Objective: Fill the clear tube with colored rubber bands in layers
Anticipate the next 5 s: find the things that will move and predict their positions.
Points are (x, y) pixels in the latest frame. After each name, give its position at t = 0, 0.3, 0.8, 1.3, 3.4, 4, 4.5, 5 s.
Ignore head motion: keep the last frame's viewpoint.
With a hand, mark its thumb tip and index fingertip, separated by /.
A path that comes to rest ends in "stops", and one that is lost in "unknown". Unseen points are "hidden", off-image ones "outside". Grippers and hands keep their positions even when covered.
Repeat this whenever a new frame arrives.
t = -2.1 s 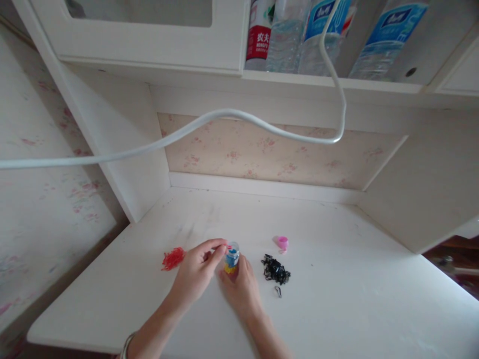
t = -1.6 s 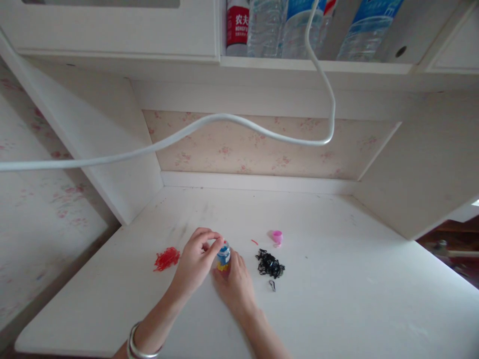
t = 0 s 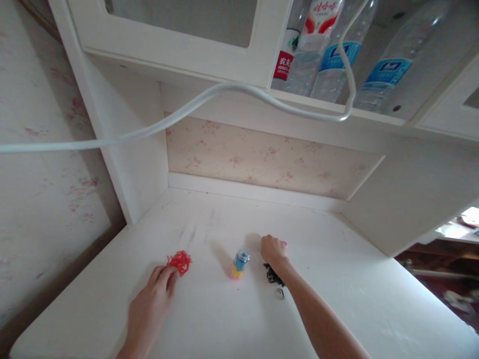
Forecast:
red rubber band: (260, 236) (256, 234) (247, 250) (244, 253) hidden hidden hidden hidden
red rubber band: hidden hidden hidden hidden (171, 261) (235, 258) (244, 258) (243, 259)
left hand: (174, 275)/(175, 273) (172, 273)/(173, 270) (174, 270)/(171, 269) (174, 270)/(173, 268) (173, 270)/(172, 268) (236, 262)/(234, 258) (247, 256)/(248, 254) (213, 269)/(212, 267)
right hand: (259, 244)/(263, 242) (258, 228)/(255, 234) (250, 245)/(247, 248) (255, 248)/(251, 247) (238, 275)/(240, 259) (237, 278)/(241, 265) stops

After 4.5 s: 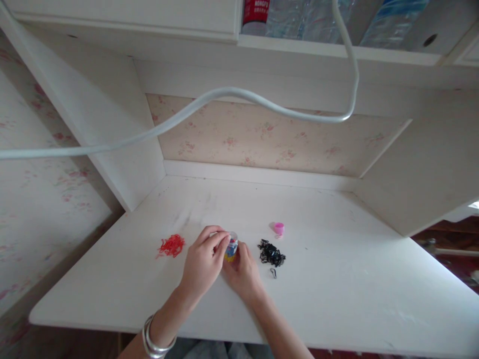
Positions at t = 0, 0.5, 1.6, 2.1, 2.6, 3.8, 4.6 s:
left hand: (227, 238)/(231, 236) (197, 251)/(199, 249) unknown
right hand: (226, 258)/(230, 245) (225, 259)/(230, 247) (160, 276)/(160, 278) (167, 262)/(169, 266) (176, 258)/(172, 263) (247, 249)/(245, 249) (239, 259)/(237, 259)

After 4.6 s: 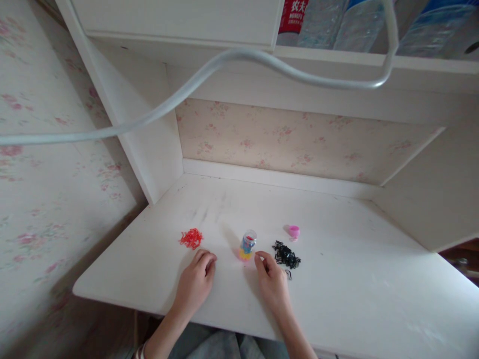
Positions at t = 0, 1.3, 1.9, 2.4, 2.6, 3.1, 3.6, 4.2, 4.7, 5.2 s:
red rubber band: hidden hidden hidden hidden (189, 232) (211, 238) (252, 234) hidden hidden hidden
left hand: (212, 262)/(217, 262) (179, 242)/(179, 242) (182, 242)/(182, 241) (184, 238)/(185, 235) (189, 236)/(189, 232) (212, 239)/(211, 240) (250, 232)/(252, 232) (224, 247)/(227, 246) unknown
right hand: (258, 256)/(255, 257) (258, 257)/(255, 257) (258, 257)/(254, 257) (258, 257)/(254, 257) (258, 257)/(254, 257) (258, 257)/(254, 257) (258, 257)/(253, 257) (259, 262)/(254, 262) (199, 254)/(200, 256) (199, 247)/(199, 249)

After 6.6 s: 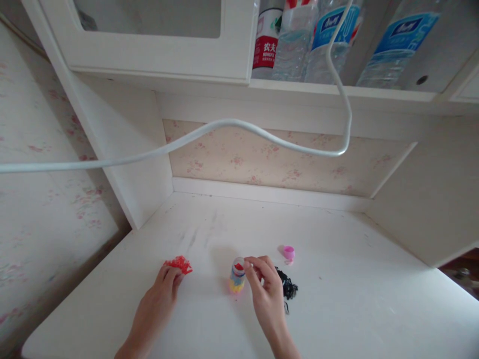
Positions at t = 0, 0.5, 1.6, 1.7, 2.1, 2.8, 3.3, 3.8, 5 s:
left hand: (179, 276)/(180, 275) (183, 282)/(182, 281) (176, 280)/(179, 275) (176, 280)/(180, 276) (174, 279)/(177, 275) (180, 281)/(181, 277) (180, 283)/(181, 278) (183, 286)/(184, 283) (183, 290)/(185, 289)
right hand: (247, 264)/(242, 263) (258, 275)/(256, 268) (257, 285)/(255, 275) (253, 289)/(255, 275) (236, 291)/(255, 265) (235, 290)/(241, 268) (234, 289)/(240, 271) (233, 290)/(239, 273) (234, 293)/(239, 277)

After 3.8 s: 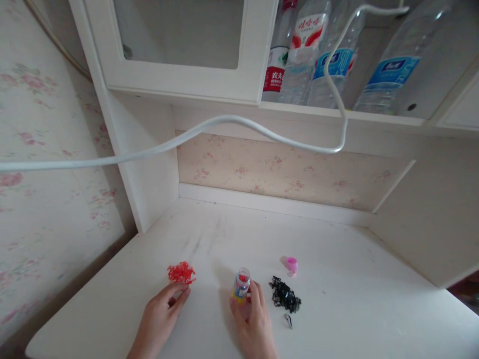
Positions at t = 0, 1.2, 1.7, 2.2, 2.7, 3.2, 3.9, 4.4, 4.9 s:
red rubber band: hidden hidden hidden (187, 281) (190, 281) (191, 276) (247, 278) hidden hidden
left hand: (188, 290)/(188, 288) (188, 294)/(189, 293) (189, 294)/(190, 291) (186, 292)/(188, 286) (186, 289)/(186, 283) (187, 273)/(190, 270) (245, 271)/(250, 268) (187, 277)/(188, 272) (177, 281)/(182, 273)

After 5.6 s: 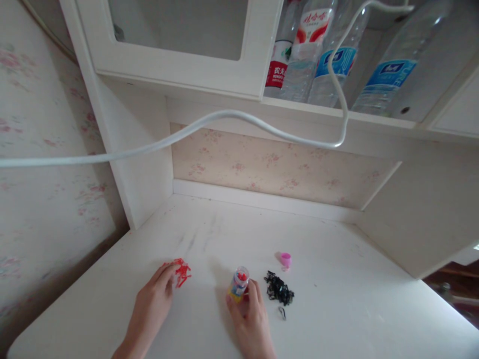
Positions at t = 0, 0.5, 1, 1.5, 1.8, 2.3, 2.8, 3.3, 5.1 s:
red rubber band: hidden hidden hidden hidden hidden (194, 269) (239, 261) (242, 274) hidden
left hand: (171, 278)/(181, 265) (179, 275)/(182, 269) (174, 275)/(179, 265) (176, 273)/(178, 272) (180, 274)/(181, 272) (193, 275)/(194, 266) (239, 261)/(242, 257) (239, 265)/(245, 261) unknown
right hand: (233, 295)/(238, 282) (234, 296)/(238, 282) (234, 296)/(238, 281) (234, 296)/(239, 281) (234, 296)/(238, 281) (234, 296)/(238, 282) (235, 296)/(238, 281) (236, 298)/(238, 281) (180, 293)/(177, 298)

